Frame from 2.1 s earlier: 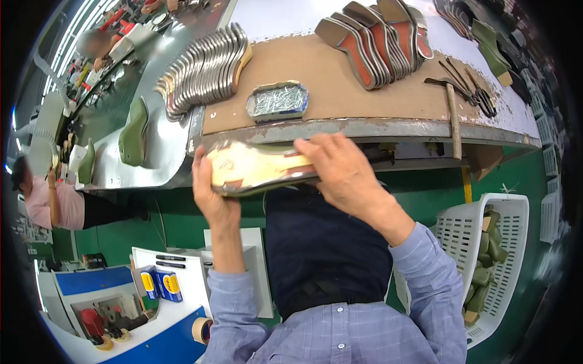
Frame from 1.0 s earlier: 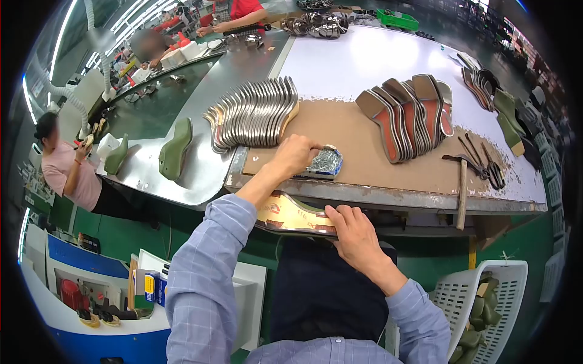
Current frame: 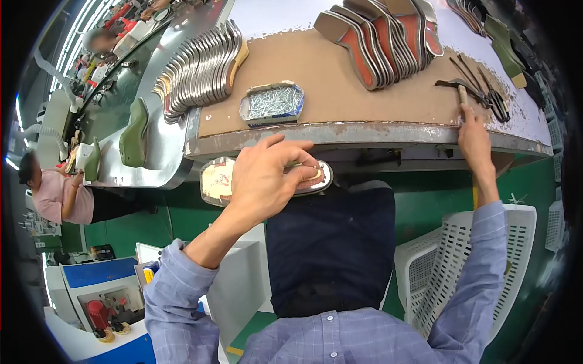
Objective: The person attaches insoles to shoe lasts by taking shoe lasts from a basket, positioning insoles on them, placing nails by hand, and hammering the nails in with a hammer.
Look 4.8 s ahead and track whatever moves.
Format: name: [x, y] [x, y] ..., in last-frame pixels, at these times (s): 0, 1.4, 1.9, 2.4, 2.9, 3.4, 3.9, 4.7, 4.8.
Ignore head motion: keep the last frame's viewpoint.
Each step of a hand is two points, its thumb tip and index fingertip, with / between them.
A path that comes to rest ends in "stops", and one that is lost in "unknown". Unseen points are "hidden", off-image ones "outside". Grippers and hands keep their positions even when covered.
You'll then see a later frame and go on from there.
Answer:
wooden-handled hammer: [465, 102] [360, 171] [441, 179] [389, 174] [488, 97] [360, 173] [373, 169] [439, 121] [440, 121]
green shoe last: [266, 185] [263, 185] [279, 184] [269, 185] [264, 184] [266, 185] [272, 182] [176, 191] [174, 195]
silver-edged insole: [266, 178] [263, 179] [280, 179] [270, 179] [264, 177] [267, 178] [275, 176] hidden hidden
left hand: [306, 167]/[303, 161] [306, 175]/[298, 176] [296, 197]/[294, 165] [296, 197]/[291, 168] [293, 198]/[289, 166] [292, 199]/[289, 168] [296, 201]/[297, 167] [173, 229]/[131, 185] [172, 233]/[130, 189]
right hand: [465, 126]/[466, 108] [392, 221]/[378, 191] [436, 227]/[449, 195] [406, 230]/[411, 199] [477, 199]/[497, 157] [384, 226]/[381, 196] [412, 211]/[396, 186] [450, 159]/[452, 134] [450, 159]/[451, 134]

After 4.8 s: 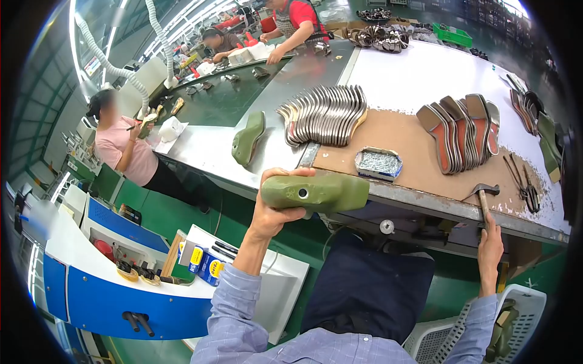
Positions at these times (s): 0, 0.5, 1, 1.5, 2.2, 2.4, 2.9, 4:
wooden-handled hammer: [485, 206] [485, 206] [485, 205] [483, 218] stops
green shoe last: [315, 193] [318, 198] [341, 221] [408, 266] [540, 217] [539, 179] [533, 155] [533, 155]
silver-edged insole: hidden hidden hidden [400, 241] [394, 209] [406, 218] [414, 192] [374, 262]
metal pincers: [517, 178] [517, 178] [517, 178] [517, 178] [517, 178] [517, 178] [527, 184] [472, 239]
left hand: [306, 217]/[289, 172] [305, 221]/[290, 176] [317, 238]/[312, 190] [406, 279]/[410, 249] [410, 209]/[397, 177] [425, 185]/[416, 193] [422, 203]/[413, 201] [394, 255]/[400, 255]
right hand: [486, 234]/[490, 214] [485, 234]/[490, 214] [476, 229]/[489, 208] [386, 289]/[398, 259] [544, 216]/[532, 214] [540, 167]/[539, 174] [528, 191]/[527, 196] [499, 249]/[508, 229]

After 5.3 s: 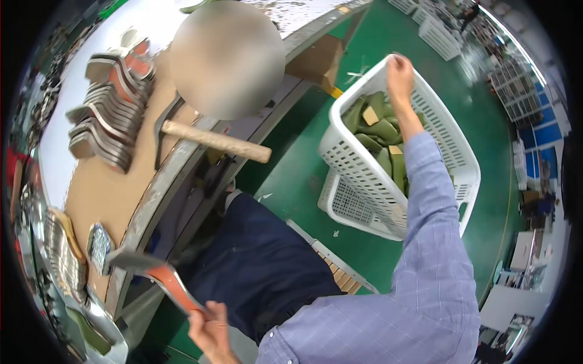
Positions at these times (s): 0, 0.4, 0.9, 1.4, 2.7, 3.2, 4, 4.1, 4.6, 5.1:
silver-edged insole: [162, 276] [187, 292] [191, 262] [322, 168] [127, 310] [130, 312] [175, 50] [171, 50] [178, 55] [161, 46]
green shoe last: hidden [358, 143] [380, 153] [405, 178] [120, 293] [124, 297] [140, 294] stops
silver-edged insole: [97, 148] [97, 148] [97, 148] [97, 148] [97, 148] [97, 148] [97, 148] [97, 148] [95, 167] [92, 158]
left hand: [195, 311]/[191, 301] [207, 301]/[201, 278] [214, 272]/[195, 249] [327, 160]/[330, 153] [111, 338]/[100, 319] [127, 343]/[112, 305] [87, 225]/[87, 215] [98, 173]/[102, 182] [101, 174]/[99, 168] [89, 188]/[94, 185]
right hand: [389, 56]/[392, 55] [366, 149]/[367, 137] [395, 145]/[396, 143] [447, 114]/[439, 101] [157, 294]/[122, 284] [149, 303]/[124, 285] [190, 72]/[199, 58] [188, 73]/[198, 60] [191, 78]/[199, 62] [184, 64]/[186, 72]

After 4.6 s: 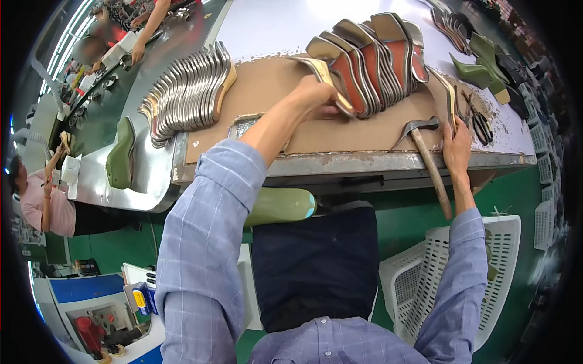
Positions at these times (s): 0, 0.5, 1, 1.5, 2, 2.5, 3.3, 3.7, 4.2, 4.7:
wooden-handled hammer: [429, 164] [429, 164] [429, 164] [429, 164] [429, 164] [429, 149] [385, 187] [380, 198] [359, 209] [381, 204]
silver-edged insole: [450, 98] [461, 91] [453, 125] stops
green shoe last: [271, 206] [271, 206] [271, 206] [271, 206] [246, 186] [248, 183] [246, 190] [245, 190] [242, 190] [266, 207]
silver-edged insole: [325, 80] [336, 74] stops
silver-edged insole: hidden hidden [224, 77] [278, 48] [243, 206] [254, 204] [255, 204] [255, 204] [254, 203] [261, 196]
left hand: [338, 95]/[336, 88] [324, 92]/[323, 93] [215, 93]/[206, 90] [291, 176]/[278, 151] [259, 141]/[262, 130] [264, 124]/[261, 119] [290, 207]/[292, 202] [290, 208]/[292, 204] [298, 218]/[294, 201] [292, 223]/[293, 191]
right hand: [447, 123]/[454, 118] [467, 123]/[456, 122] [414, 146]/[422, 123] [262, 146]/[283, 91] [287, 224]/[272, 180] [434, 177]/[439, 153] [391, 225]/[396, 196] [391, 242]/[396, 214] [378, 260]/[375, 235] [391, 258]/[407, 231]

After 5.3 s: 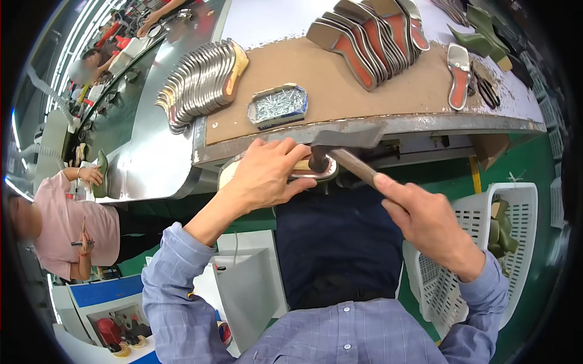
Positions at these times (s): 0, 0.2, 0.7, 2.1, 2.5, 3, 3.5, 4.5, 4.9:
wooden-handled hammer: [353, 164] [470, 92] [358, 173] [388, 124] [388, 124] [388, 124] [388, 124] [388, 124] [392, 103]
green shoe last: [276, 173] [276, 173] [276, 173] [264, 48] stops
silver-edged insole: [343, 49] [343, 49] [343, 49] hidden [359, 142] [388, 138] [272, 175] stops
green shoe last: hidden hidden hidden [484, 265] [504, 262] [394, 209] [272, 194] [270, 184] [277, 183]
left hand: [309, 184]/[306, 155] [311, 185]/[305, 154] [310, 184]/[303, 153] [360, 111]/[360, 101] [417, 158]/[399, 137] [398, 192]/[419, 182] [217, 174]/[214, 161] [302, 159]/[303, 154] [308, 167]/[307, 164]
right hand: [391, 208]/[378, 177] [459, 180]/[486, 145] [388, 205]/[384, 182] [504, 238]/[504, 245] [514, 257]/[513, 253] [417, 260]/[395, 216] [317, 187]/[302, 155] [324, 186]/[317, 141] [412, 141]/[406, 114]

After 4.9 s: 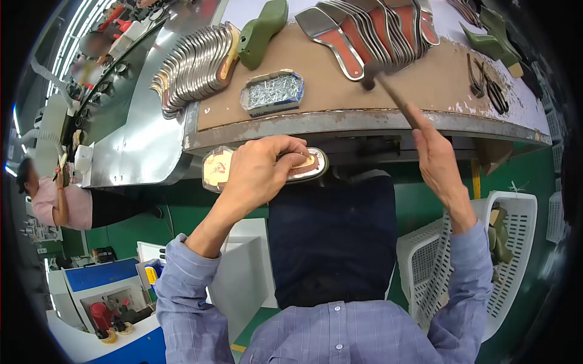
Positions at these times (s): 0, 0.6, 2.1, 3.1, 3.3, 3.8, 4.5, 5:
wooden-handled hammer: [395, 96] [363, 150] [348, 165] [430, 112] stops
silver-edged insole: [334, 42] [334, 42] [334, 42] [334, 42] [334, 42] [334, 42] [330, 38] [330, 107]
green shoe last: [262, 34] [262, 34] [262, 34] [262, 34] [262, 34] [261, 32] [123, 142] hidden
silver-edged insole: [264, 167] [262, 166] [260, 168] hidden hidden [101, 134] hidden hidden
green shoe last: [264, 175] [262, 173] [261, 176] [110, 158] [110, 159] [98, 142] [98, 142] hidden
left hand: [297, 159]/[297, 156] [299, 165]/[293, 159] [291, 189]/[286, 157] [114, 165]/[111, 173] [110, 169]/[108, 179] [118, 106]/[109, 98] [119, 149]/[114, 136] [363, 92]/[380, 79]
right hand: [413, 139]/[409, 109] [398, 203]/[388, 170] [384, 215]/[375, 185] [490, 53]/[504, 61] [370, 8]/[393, 0] [239, 31]/[265, 25] [336, 60]/[338, 39] [423, 172]/[421, 155]

